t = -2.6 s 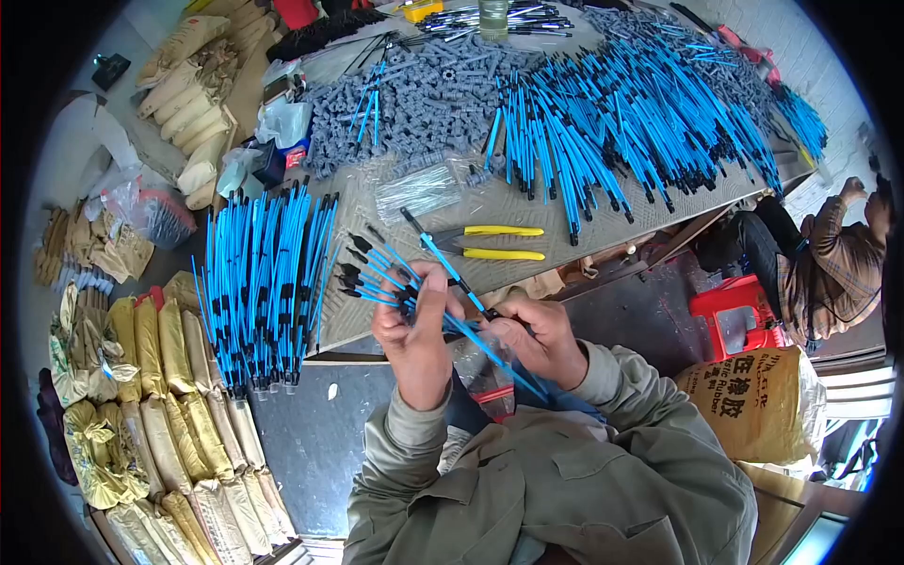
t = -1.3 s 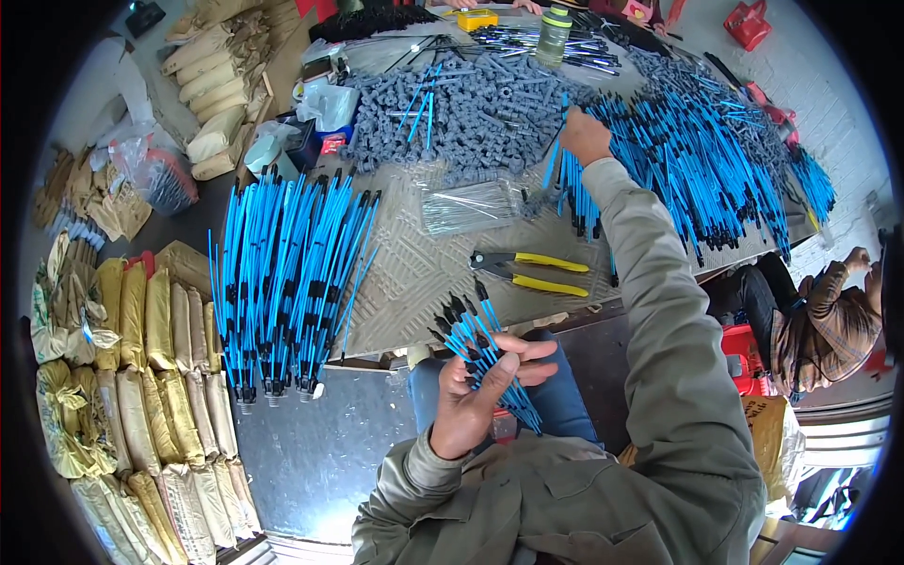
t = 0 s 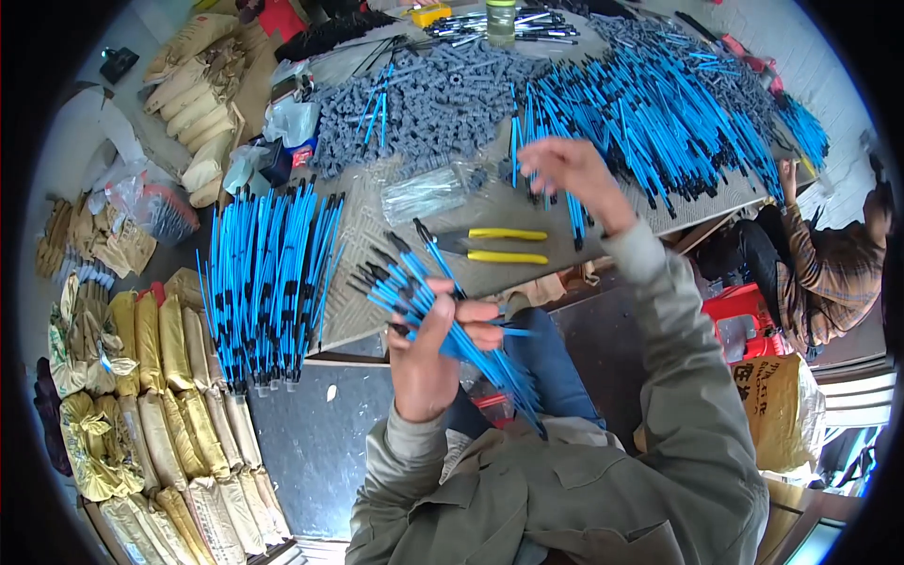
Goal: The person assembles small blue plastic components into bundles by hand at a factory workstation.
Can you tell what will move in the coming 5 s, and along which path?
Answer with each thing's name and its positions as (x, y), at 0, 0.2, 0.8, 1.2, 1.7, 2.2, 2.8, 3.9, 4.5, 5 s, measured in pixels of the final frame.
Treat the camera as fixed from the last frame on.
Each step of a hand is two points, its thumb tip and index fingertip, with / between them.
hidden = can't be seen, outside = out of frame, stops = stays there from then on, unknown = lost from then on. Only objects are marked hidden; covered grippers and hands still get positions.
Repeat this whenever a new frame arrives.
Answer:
bundle of blue ribs with black tips: (438, 318) (424, 324) (458, 317) (477, 312) (450, 317) (488, 334) (463, 315) (442, 346) (449, 308) (455, 323)
blue rib with black joints: hidden hidden (668, 126) (557, 279) (465, 271) hidden hidden hidden hidden hidden
blue rib with black joints: hidden hidden hidden hidden hidden (593, 100) (693, 208) hidden hidden hidden
blue rib with black joints: hidden hidden hidden hidden hidden hidden hidden hidden (595, 250) (496, 299)
left hand: (437, 306)/(448, 296) (421, 321)/(439, 307) (470, 300)/(484, 294) (473, 283)/(488, 271) (455, 301)/(464, 293) (502, 326)/(516, 320) (461, 285)/(478, 272) (468, 351)/(467, 324) (450, 284)/(458, 267) (480, 315)/(478, 301)
right hand: (533, 188)/(521, 185) (508, 125)/(522, 124) (665, 124)/(646, 123) (570, 317)/(570, 308) (578, 143)/(582, 142) (592, 111)/(603, 114) (680, 247)/(684, 241) (558, 130)/(569, 130) (598, 274)/(612, 271) (521, 347)/(534, 330)

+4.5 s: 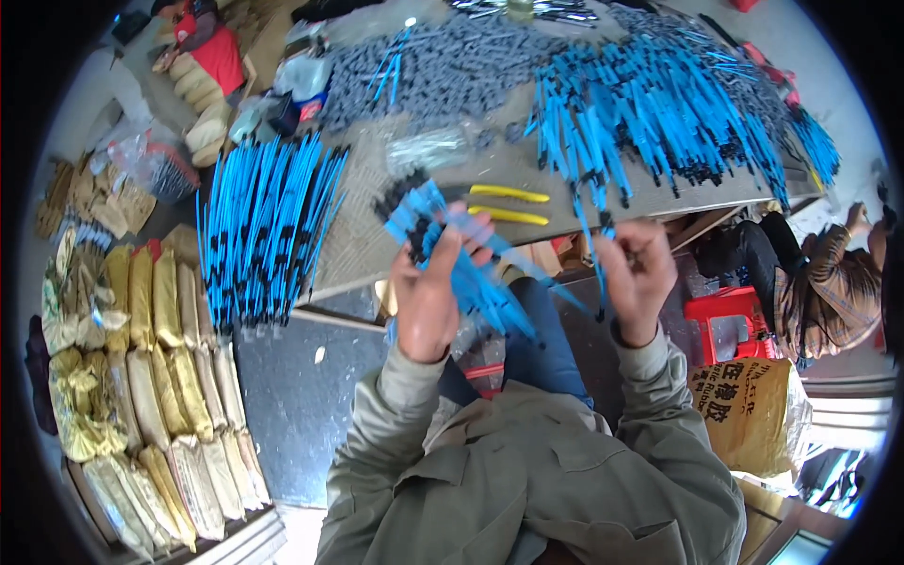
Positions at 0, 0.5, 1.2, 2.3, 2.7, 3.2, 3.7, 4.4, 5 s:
bundle of blue ribs with black tips: (449, 254) (454, 269) (517, 305) (494, 299) (466, 288) (420, 344) (410, 281) (441, 278) (428, 266)
blue rib with black joints: (600, 212) (496, 253) hidden hidden hidden hidden hidden hidden hidden
pair of blue ribs with black joints: hidden hidden hidden hidden (541, 270) (549, 125) hidden hidden hidden
left hand: (452, 229)/(461, 215) (480, 262)/(479, 248) (537, 328)/(541, 314) (523, 317)/(526, 296) (509, 301)/(508, 277) (470, 352)/(478, 319) (443, 299)/(446, 250) (487, 297)/(485, 254) (456, 224)/(466, 201)
right hand: (602, 236)/(616, 235) (518, 304)/(533, 288) (517, 317)/(515, 299) (539, 293)/(551, 278) (525, 320)/(533, 310) (547, 122)/(556, 110) (505, 233)/(484, 208) (501, 286)/(432, 301) (506, 314)/(416, 341)

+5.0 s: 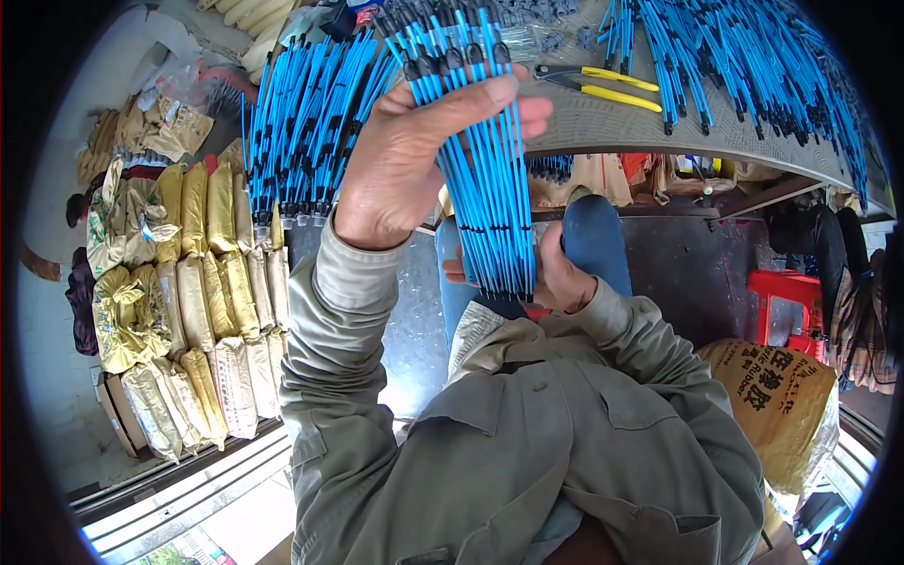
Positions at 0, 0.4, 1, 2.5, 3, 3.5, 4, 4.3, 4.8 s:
bundle of blue ribs with black tips: (473, 148) (455, 156) (491, 238) (487, 143) (487, 147) (486, 135) stops
left hand: (497, 89)/(516, 75) (471, 119)/(499, 89) (483, 260)/(521, 231) (508, 169)/(516, 155) (516, 169)/(520, 152) (506, 171)/(504, 144) (499, 168)/(493, 141) (498, 170)/(492, 142) (492, 169)/(485, 143)
right hand: (562, 217)/(461, 237) (522, 291)/(500, 246) (549, 154)/(476, 164) (503, 130)/(497, 104) (533, 123)/(524, 94) (531, 141)/(518, 118) (528, 145)/(516, 116) (528, 142)/(512, 114) (526, 143)/(507, 113)

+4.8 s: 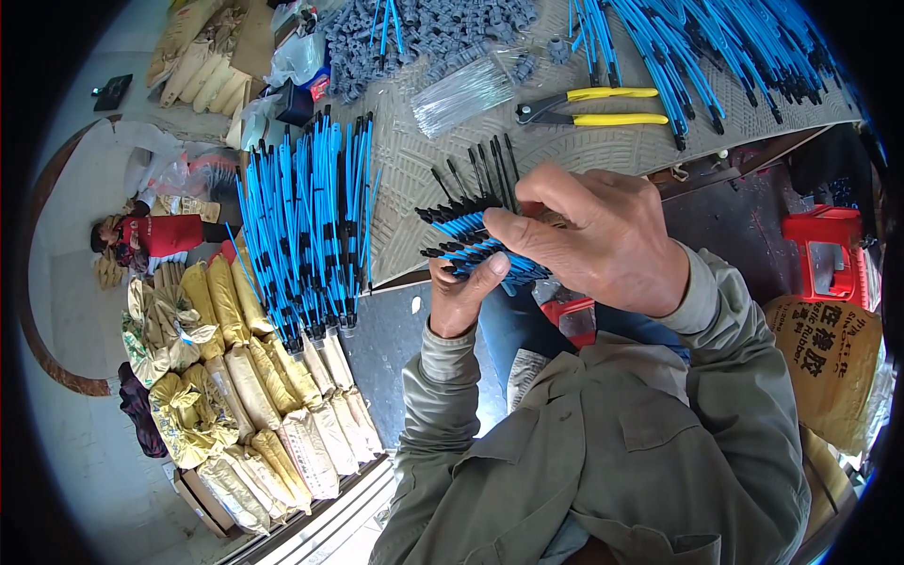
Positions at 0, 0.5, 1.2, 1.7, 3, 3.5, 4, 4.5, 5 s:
thin metal wire: hidden hidden hidden (482, 241) hidden (502, 204) (487, 227) (487, 228) (455, 232)
thin metal wire: hidden hidden hidden hidden (450, 100) (462, 93) (498, 175) (492, 174) (484, 178)
left hand: (500, 259)/(486, 226) (496, 254)/(487, 225) (499, 255)/(493, 225) (507, 260)/(500, 229) (533, 253)/(534, 232) (527, 242)/(531, 226) (515, 244)/(520, 230) stops
right hand: (529, 237)/(497, 219) (527, 237)/(498, 221) (528, 237)/(507, 226) (529, 239)/(509, 226) (461, 86)/(464, 80) (487, 97)/(485, 90) (562, 172)/(520, 163) (564, 170)/(510, 161) (558, 179)/(505, 165)

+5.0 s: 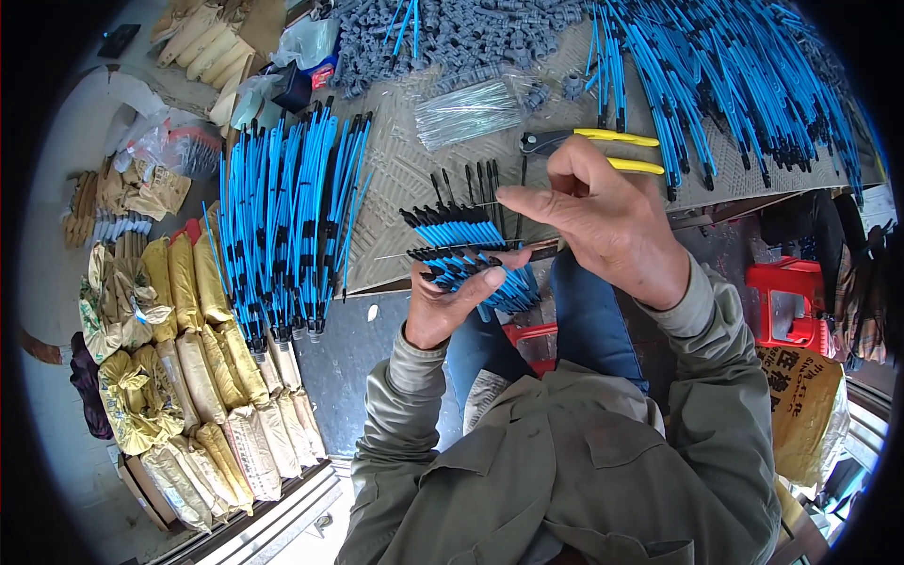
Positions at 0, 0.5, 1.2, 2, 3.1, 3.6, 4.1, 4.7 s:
bundle of blue ribs with black tips: (466, 244) (470, 247) (471, 249) (479, 245) (467, 257) (470, 270) (494, 254) (501, 275)
thin metal wire: (445, 251) (455, 256) (452, 265) (493, 259) (454, 277) (469, 286) (528, 277) hidden
thin metal wire: (490, 203) (487, 210) (485, 214) (465, 215) hidden hidden hidden hidden
left hand: (503, 273)/(506, 255) (509, 277)/(512, 248) (506, 282)/(505, 249) (516, 281)/(522, 258) (509, 297)/(512, 277) (512, 302)/(512, 283) (529, 297)/(536, 275) (524, 339)/(540, 306)
right hand: (560, 216)/(515, 195) (552, 229)/(509, 204) (548, 243)/(512, 208) (492, 231)/(473, 208) (451, 248)/(437, 231) (445, 248)/(437, 234) (515, 203)/(486, 184) (507, 271)/(468, 228)

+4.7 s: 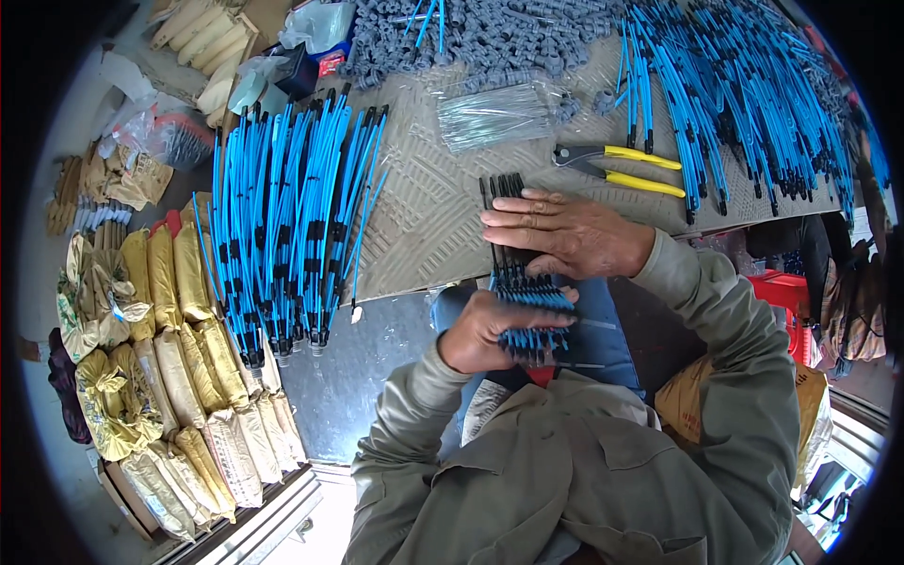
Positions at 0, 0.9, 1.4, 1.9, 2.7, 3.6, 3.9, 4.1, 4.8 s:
bundle of blue ribs with black tips: (525, 282) (509, 294) (512, 287) (522, 290) (529, 289) (529, 283) hidden hidden hidden
left hand: (546, 348)/(565, 316) (523, 360)/(548, 303) (492, 361)/(508, 293) (449, 366)/(462, 315) (504, 314)/(530, 244) (517, 306)/(541, 233) unknown
right hand: (530, 278)/(491, 231) (518, 270)/(482, 233) (512, 257)/(478, 222) (512, 255)/(479, 216) (519, 233)/(490, 179) (494, 90)/(501, 84) (499, 89)/(502, 90) (497, 89)/(500, 90) (491, 89)/(498, 91)

